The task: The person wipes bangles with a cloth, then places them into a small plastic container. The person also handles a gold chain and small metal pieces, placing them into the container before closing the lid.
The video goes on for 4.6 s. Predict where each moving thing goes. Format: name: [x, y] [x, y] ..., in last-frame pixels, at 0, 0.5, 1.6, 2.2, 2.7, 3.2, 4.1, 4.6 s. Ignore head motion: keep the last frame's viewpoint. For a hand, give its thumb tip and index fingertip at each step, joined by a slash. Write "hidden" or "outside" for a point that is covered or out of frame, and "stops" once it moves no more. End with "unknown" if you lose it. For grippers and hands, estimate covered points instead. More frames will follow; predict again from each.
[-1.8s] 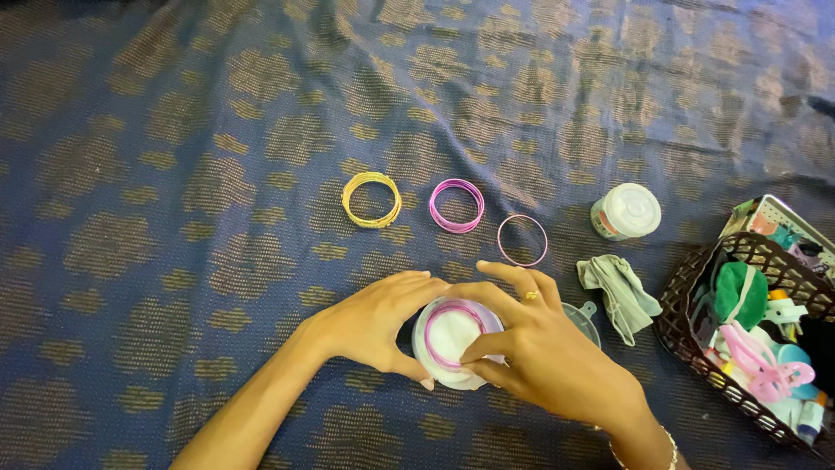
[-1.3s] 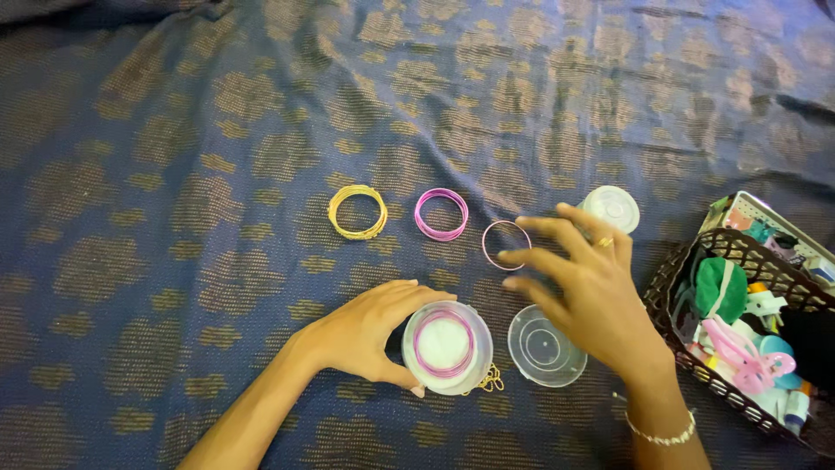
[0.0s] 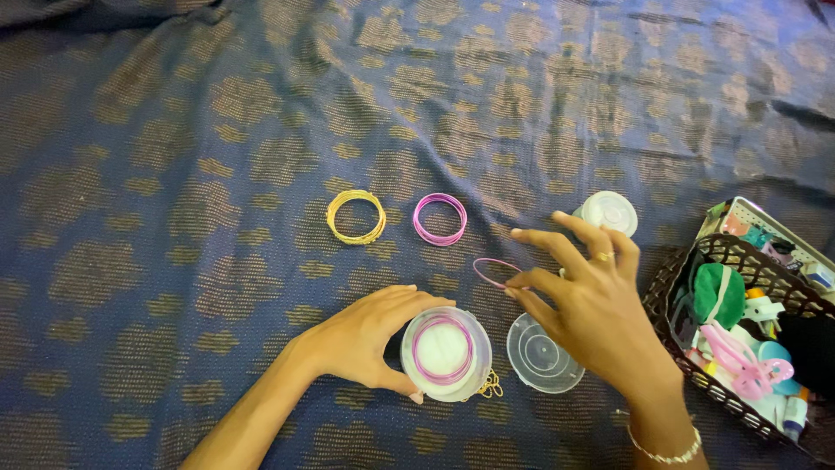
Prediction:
clear round plastic container: [446, 354] [447, 353] [432, 349] [408, 317] stops
thin pink bangle: [500, 273] [455, 344] hidden hidden hidden hidden hidden hidden
thin pink bangle: hidden hidden hidden hidden [443, 217] [458, 203] hidden hidden
left hand: [418, 404]/[452, 304] [417, 404]/[451, 302] [403, 398]/[439, 307] [386, 368]/[411, 272] stops
right hand: [514, 298]/[518, 287] [479, 381]/[483, 370] [462, 241]/[462, 227] [446, 254]/[449, 246] [454, 245]/[450, 239] [465, 237]/[464, 227] [446, 273]/[447, 260] [451, 251]/[454, 240]

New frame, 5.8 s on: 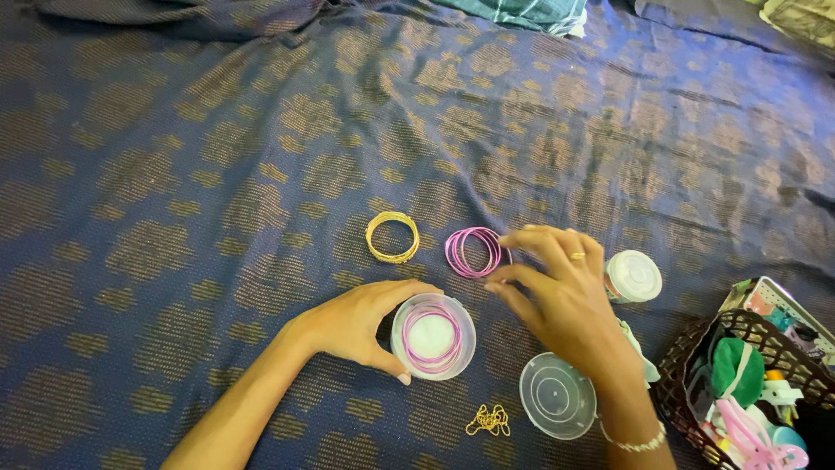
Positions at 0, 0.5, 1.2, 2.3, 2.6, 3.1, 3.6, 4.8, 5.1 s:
thin pink bangle: [487, 253] [437, 337] hidden hidden hidden hidden hidden hidden hidden
thin pink bangle: hidden hidden [479, 251] [464, 309] [437, 335] hidden hidden hidden hidden
thin pink bangle: hidden hidden hidden hidden hidden hidden [476, 257] [437, 341] hidden
right hand: [493, 296]/[499, 280] [447, 368]/[444, 358] [485, 282]/[486, 266] [485, 348]/[481, 335] [456, 360]/[451, 351] [479, 330]/[469, 309] [481, 294]/[487, 285] [450, 367]/[448, 358] [482, 327]/[473, 309]

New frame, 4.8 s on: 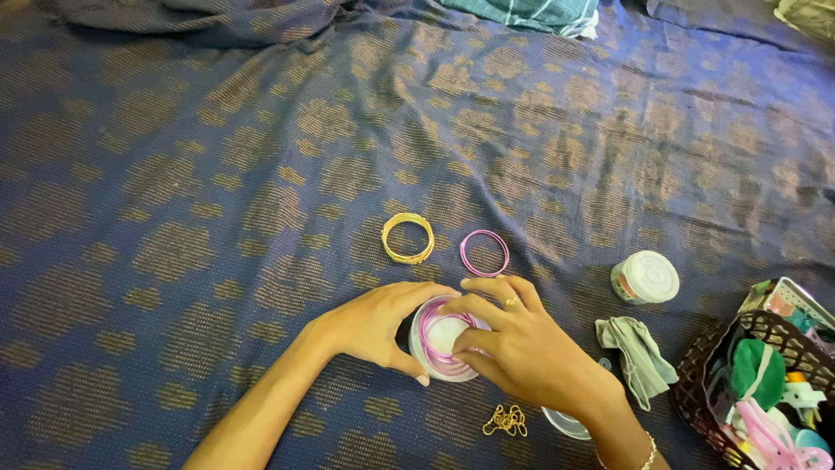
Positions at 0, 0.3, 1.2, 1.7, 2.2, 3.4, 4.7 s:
thin pink bangle: hidden hidden [496, 260] [456, 331] [451, 332] hidden hidden
thin pink bangle: hidden hidden [488, 257] [488, 257] [488, 257] [483, 281] [457, 333]
right hand: [464, 362]/[461, 353] [495, 323]/[486, 306] [515, 280]/[512, 269] [481, 359]/[475, 349] [475, 359]/[472, 347] [506, 307]/[508, 298] [470, 370]/[464, 356]

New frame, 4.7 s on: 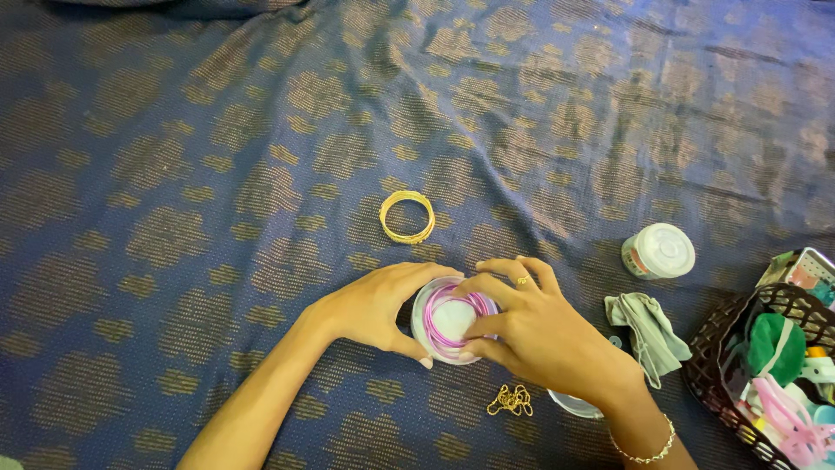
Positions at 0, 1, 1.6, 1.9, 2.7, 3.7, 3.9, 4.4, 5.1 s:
clear round plastic container: [454, 320] [458, 340] [463, 350] [464, 351] [463, 349] [484, 329] stops
left hand: [425, 367]/[458, 275] [431, 384]/[461, 298] [435, 392]/[468, 305] [436, 392]/[470, 302] [439, 392]/[476, 299] [446, 360]/[458, 252] [414, 266]/[414, 232] [421, 231]/[406, 211] [406, 238]/[391, 230]
right hand: [472, 355]/[467, 340] [469, 335]/[452, 318] [465, 331]/[455, 316] [461, 319]/[449, 307] [472, 345]/[456, 333] [668, 307]/[665, 276] [672, 318]/[674, 282] [620, 329]/[614, 273] [551, 254]/[548, 228]

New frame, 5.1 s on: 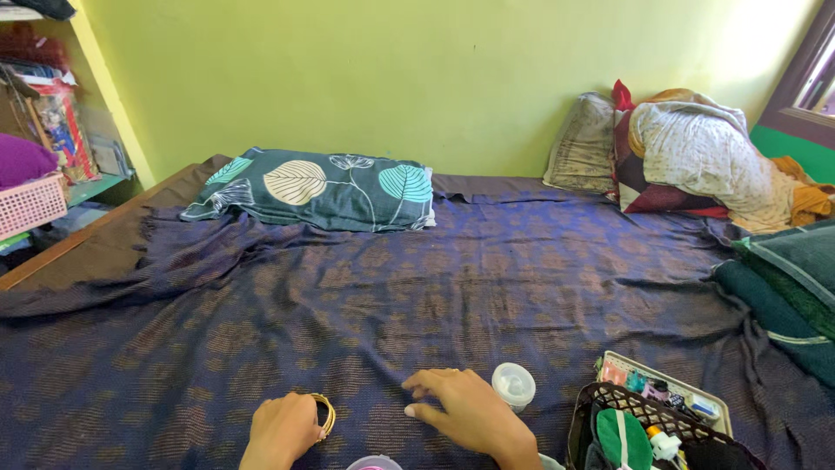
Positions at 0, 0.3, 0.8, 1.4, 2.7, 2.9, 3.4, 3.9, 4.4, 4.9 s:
gold bangle: [320, 415] [325, 413] [364, 407] [372, 448] outside outside outside hidden hidden hidden
gold bangle: hidden hidden hidden [307, 411] [314, 420] [318, 409] [380, 413] outside outside outside
gold bangle: hidden hidden hidden hidden [319, 417] [319, 417] [319, 417] [319, 417] [325, 415] [342, 395]
left hand: [321, 434]/[307, 430] [324, 415]/[317, 421] [357, 435]/[358, 428] [305, 420]/[308, 399] [306, 404]/[301, 404] [312, 385]/[310, 387] [371, 396]/[368, 391] [304, 382]/[295, 387] [318, 403]/[307, 403] [337, 378]/[328, 379]
right hand: [409, 410]/[409, 390] [402, 413]/[399, 390] [392, 401]/[376, 366] outside/[388, 465] [410, 446]/[401, 410] [389, 427]/[389, 402] [402, 413]/[395, 411] outside outside [401, 403]/[406, 386]

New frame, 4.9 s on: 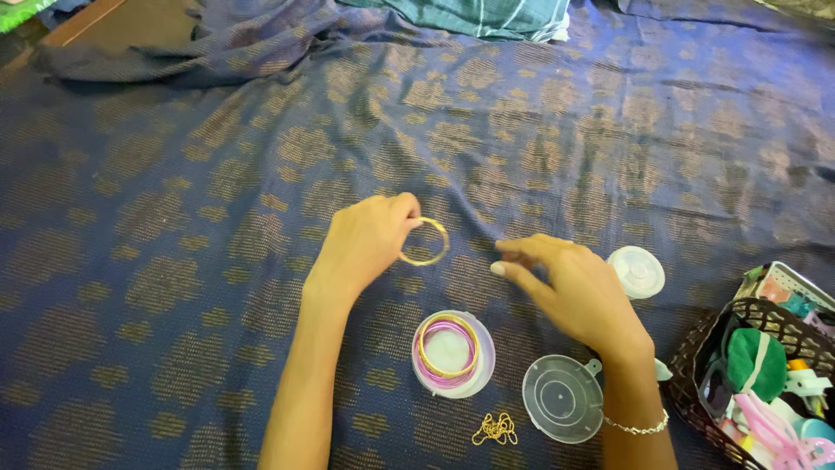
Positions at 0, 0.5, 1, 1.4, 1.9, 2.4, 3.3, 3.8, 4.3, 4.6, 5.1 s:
gold bangle: [423, 242] [492, 264] [445, 344] [446, 342] [447, 337] [447, 337] [447, 337] hidden hidden hidden hidden
gold chain: [496, 428] [496, 428] [496, 428] [496, 428] [496, 428] [473, 429] [541, 444] [560, 422] [532, 421] [566, 444] [549, 436]
grey-green cloth: [622, 349] [622, 349] [622, 349] [622, 349] [622, 349] [622, 349] [622, 349] [609, 344] [664, 311] [629, 310] [552, 364]
left hand: [417, 221]/[406, 220] [480, 268]/[474, 255] [417, 247]/[406, 232] [413, 241]/[401, 233] [408, 245]/[398, 232] [450, 271]/[436, 258] [605, 401]/[621, 405] [618, 383]/[597, 367] [546, 380]/[535, 370] [564, 405]/[585, 386] [563, 363]/[586, 343]
right hand: [498, 267]/[502, 248] [517, 266]/[494, 284] [467, 385]/[451, 377] [466, 376]/[454, 361] [575, 316]/[586, 277] [477, 444]/[471, 426] [626, 376]/[631, 356] [592, 346]/[624, 318] [674, 307]/[659, 286] [643, 304]/[603, 265] [536, 374]/[506, 305]

